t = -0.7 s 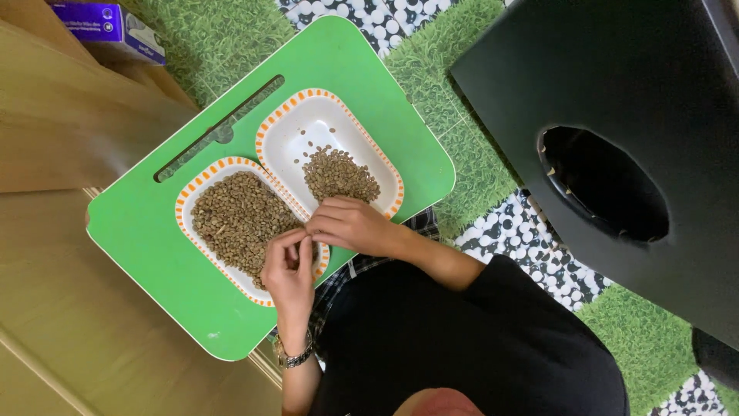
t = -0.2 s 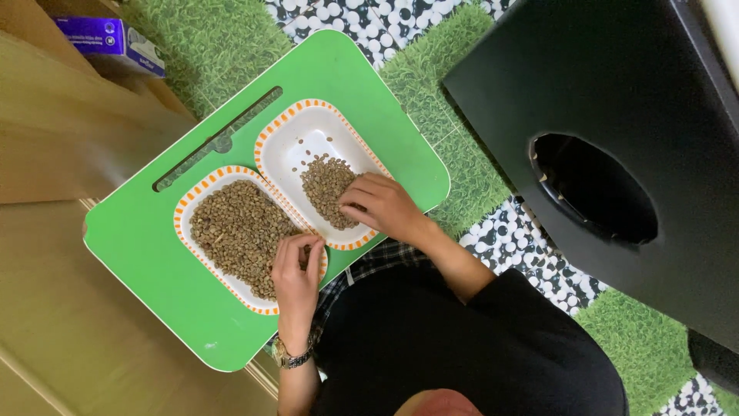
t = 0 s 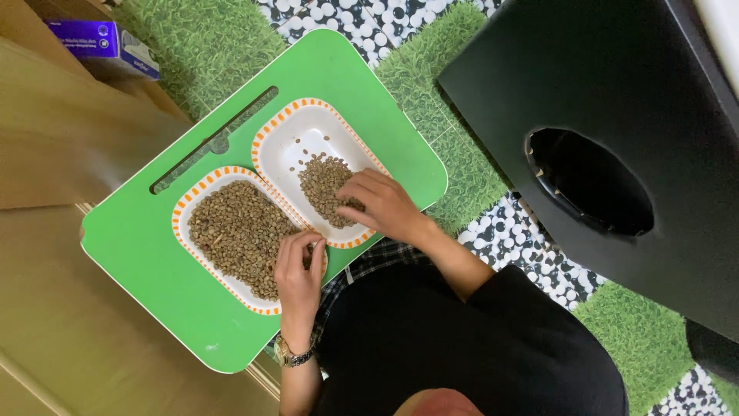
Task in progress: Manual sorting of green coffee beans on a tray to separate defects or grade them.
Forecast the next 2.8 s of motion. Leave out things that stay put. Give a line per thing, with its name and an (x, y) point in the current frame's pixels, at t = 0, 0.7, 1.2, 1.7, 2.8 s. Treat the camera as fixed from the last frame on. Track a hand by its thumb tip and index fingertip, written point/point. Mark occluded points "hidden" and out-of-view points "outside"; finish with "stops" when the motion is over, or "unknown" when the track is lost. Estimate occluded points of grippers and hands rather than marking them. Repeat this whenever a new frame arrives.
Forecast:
left hand: (322, 240)/(321, 239) (299, 243)/(295, 243) (265, 267)/(252, 259) (271, 265)/(262, 255) (270, 281)/(258, 271)
right hand: (336, 208)/(337, 196) (332, 207)/(335, 207) (289, 250)/(286, 231) (283, 253)/(281, 238) (281, 269)/(261, 261)

